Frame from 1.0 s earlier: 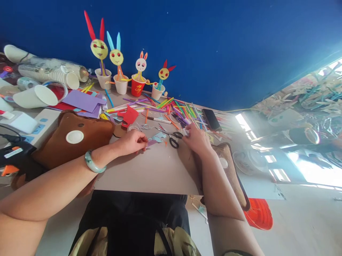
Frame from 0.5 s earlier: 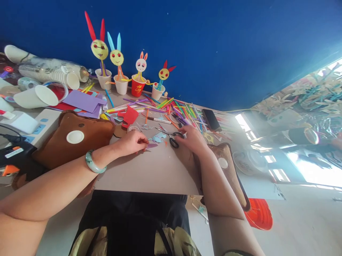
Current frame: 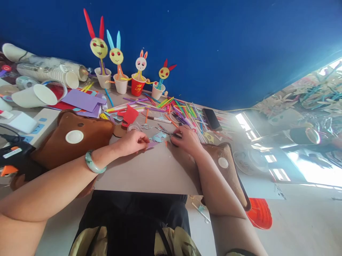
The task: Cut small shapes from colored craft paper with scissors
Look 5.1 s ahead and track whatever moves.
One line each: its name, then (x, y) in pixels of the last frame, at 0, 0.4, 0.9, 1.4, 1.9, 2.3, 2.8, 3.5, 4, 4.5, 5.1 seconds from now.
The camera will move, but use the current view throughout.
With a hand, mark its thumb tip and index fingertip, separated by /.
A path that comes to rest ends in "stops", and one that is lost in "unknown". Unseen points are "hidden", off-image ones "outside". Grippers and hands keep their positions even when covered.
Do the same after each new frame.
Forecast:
black-handled scissors: (169, 134) (170, 132) (170, 132) (170, 132) (174, 132) (175, 132) (171, 131) (171, 131) (171, 127) (175, 128) (175, 128)
small purple paper piece: (151, 144) (152, 147) (166, 140) (167, 139) (167, 139) (167, 139) (167, 139) (167, 139) hidden hidden hidden
clear tape roll: (133, 129) (133, 129) (133, 129) (133, 129) (133, 129) (133, 129) (134, 130) (135, 130) (131, 116) (142, 151) (142, 154)
left hand: (148, 145)/(149, 145) (152, 148)/(149, 149) (150, 152)/(150, 152) (146, 177)/(152, 171) (147, 174)/(152, 169) (148, 172)/(153, 166) (138, 127)/(138, 122) (136, 133)/(138, 124) (135, 120)/(134, 111) (143, 160)/(149, 150) (120, 133)/(124, 130)
right hand: (172, 139)/(173, 135) (156, 147)/(157, 150) (171, 136)/(171, 139) (171, 136)/(171, 136) (180, 129)/(178, 129) (186, 128)/(180, 126) (181, 128)/(180, 124) (170, 136)/(171, 137) (164, 137)/(166, 138) (159, 141)/(159, 143) (158, 141)/(159, 144)

